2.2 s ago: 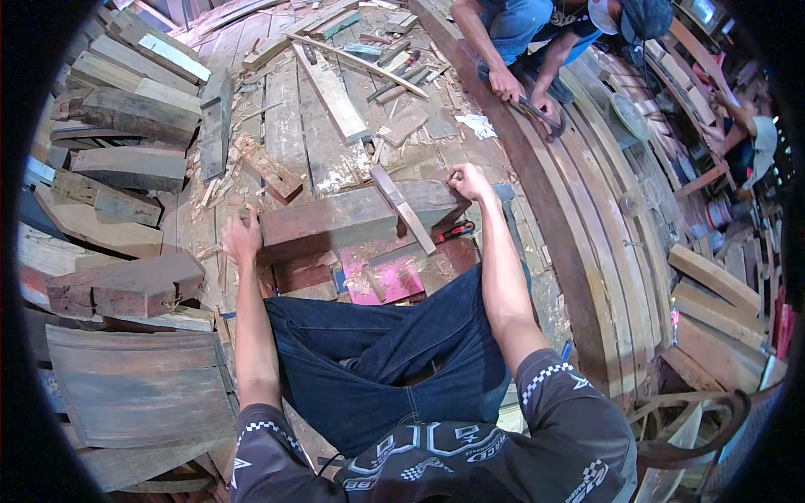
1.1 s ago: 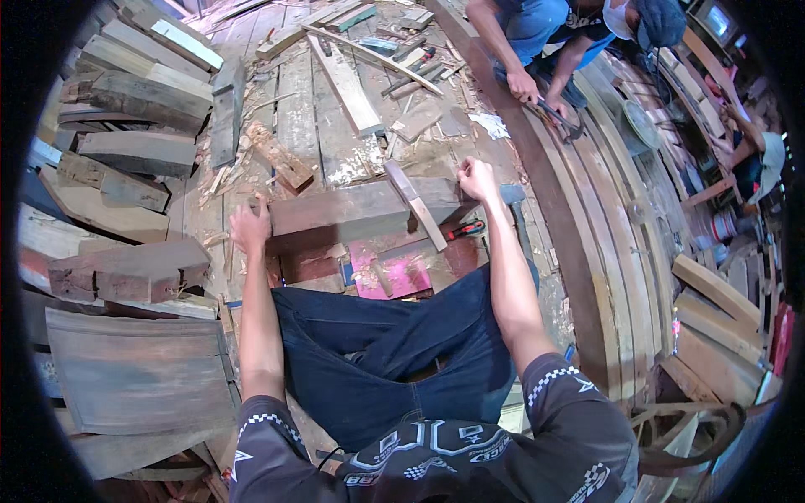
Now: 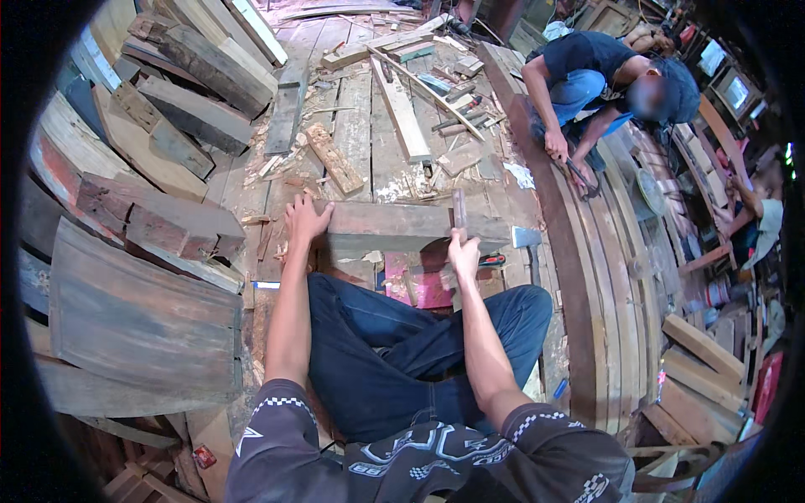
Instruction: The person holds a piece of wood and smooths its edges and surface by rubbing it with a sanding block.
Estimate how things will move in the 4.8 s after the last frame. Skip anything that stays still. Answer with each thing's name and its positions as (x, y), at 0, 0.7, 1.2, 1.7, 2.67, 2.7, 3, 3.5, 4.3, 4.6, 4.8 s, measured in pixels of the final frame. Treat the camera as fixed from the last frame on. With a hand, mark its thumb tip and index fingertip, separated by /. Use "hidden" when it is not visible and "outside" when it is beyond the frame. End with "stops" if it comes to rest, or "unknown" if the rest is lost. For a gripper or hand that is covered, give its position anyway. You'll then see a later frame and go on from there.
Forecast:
sanding block stick: (460, 219) (444, 217) (449, 228) (429, 239) (459, 233) (453, 233) (451, 233) (461, 234) (466, 231) (463, 232) (442, 237)
right hand: (454, 228)/(468, 241) (440, 233)/(451, 231) (446, 248)/(456, 244) (438, 264)/(447, 257) (446, 259)/(458, 255) (446, 259)/(458, 255) (448, 255)/(459, 252) (452, 257)/(465, 255) (456, 251)/(468, 253) (456, 252)/(468, 252) (445, 259)/(457, 256)

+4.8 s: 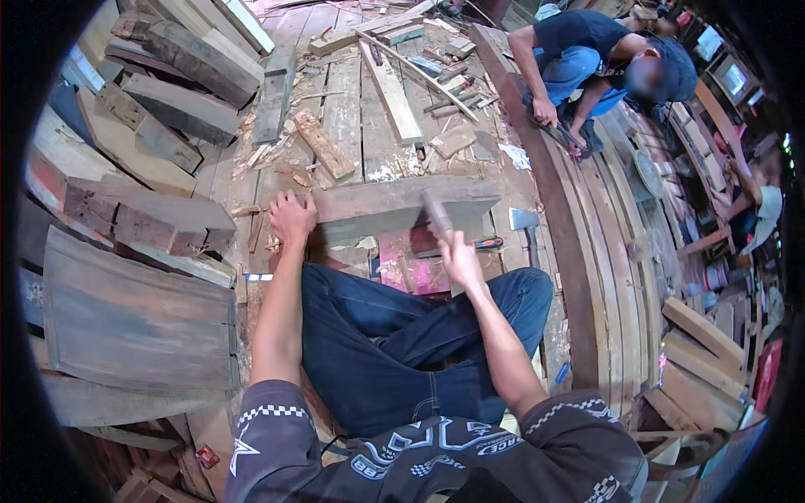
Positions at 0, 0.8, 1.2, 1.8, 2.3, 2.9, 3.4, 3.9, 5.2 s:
sanding block stick: (439, 220) (415, 229) (455, 216) (454, 212) (527, 223) (551, 241) (556, 254) stops
left hand: (306, 195)/(288, 193) (307, 194)/(290, 193) (311, 194)/(293, 192) (311, 192)/(294, 191) (310, 189)/(288, 187) (304, 191)/(285, 188) (299, 189)/(276, 183) (486, 360)/(491, 353) (507, 346)/(509, 340)
right hand: (442, 243)/(455, 240) (424, 252)/(436, 246) (443, 241)/(457, 240) (453, 223)/(451, 235) (537, 245)/(517, 250) (560, 264)/(539, 263) (563, 277)/(545, 274) stops

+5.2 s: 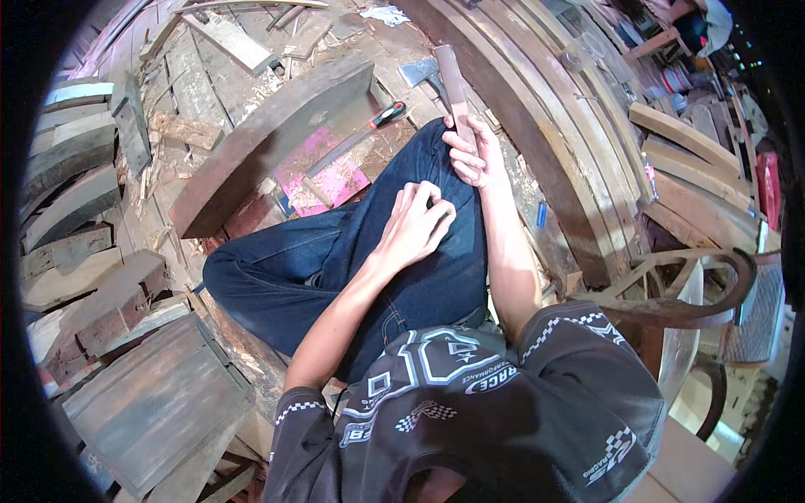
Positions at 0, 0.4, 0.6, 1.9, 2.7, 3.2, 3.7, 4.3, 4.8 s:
sanding block stick: (454, 93) (455, 95) (456, 95) hidden (456, 90) (444, 98) (321, 145) (331, 159) (327, 166)
left hand: (449, 220)/(448, 212) (461, 228)/(461, 220) (463, 232)/(464, 224) (456, 245)/(451, 225) (454, 239)/(448, 219) (253, 136)/(244, 142) (192, 179)/(178, 191) (187, 185)/(180, 196) (187, 187)/(178, 201)

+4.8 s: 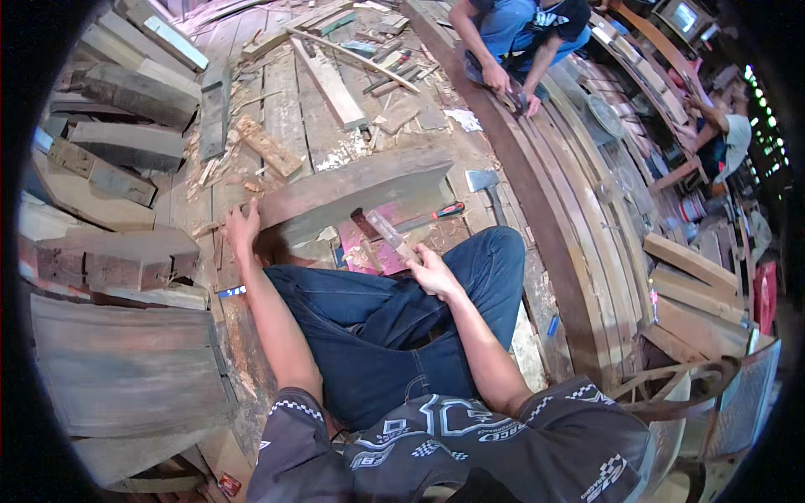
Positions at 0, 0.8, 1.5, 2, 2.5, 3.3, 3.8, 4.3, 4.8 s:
sanding block stick: (391, 236) (384, 241) (382, 247) (377, 251) (428, 201) (442, 194) (411, 190) (400, 178) (352, 202)
left hand: (255, 197)/(237, 205) (255, 201)/(231, 203) (335, 377)/(286, 374) (361, 401)/(295, 398) (417, 379)/(412, 356) (475, 312)/(476, 311) (254, 198)/(230, 205) (253, 199)/(240, 206) (255, 201)/(237, 207)
right hand: (406, 263)/(408, 256) (398, 264)/(402, 247) (395, 268)/(400, 254) (393, 270)/(397, 256) (444, 225)/(441, 217) (460, 219)/(457, 222) (415, 220)/(423, 213) (400, 200)/(407, 169) (373, 230)/(360, 199)

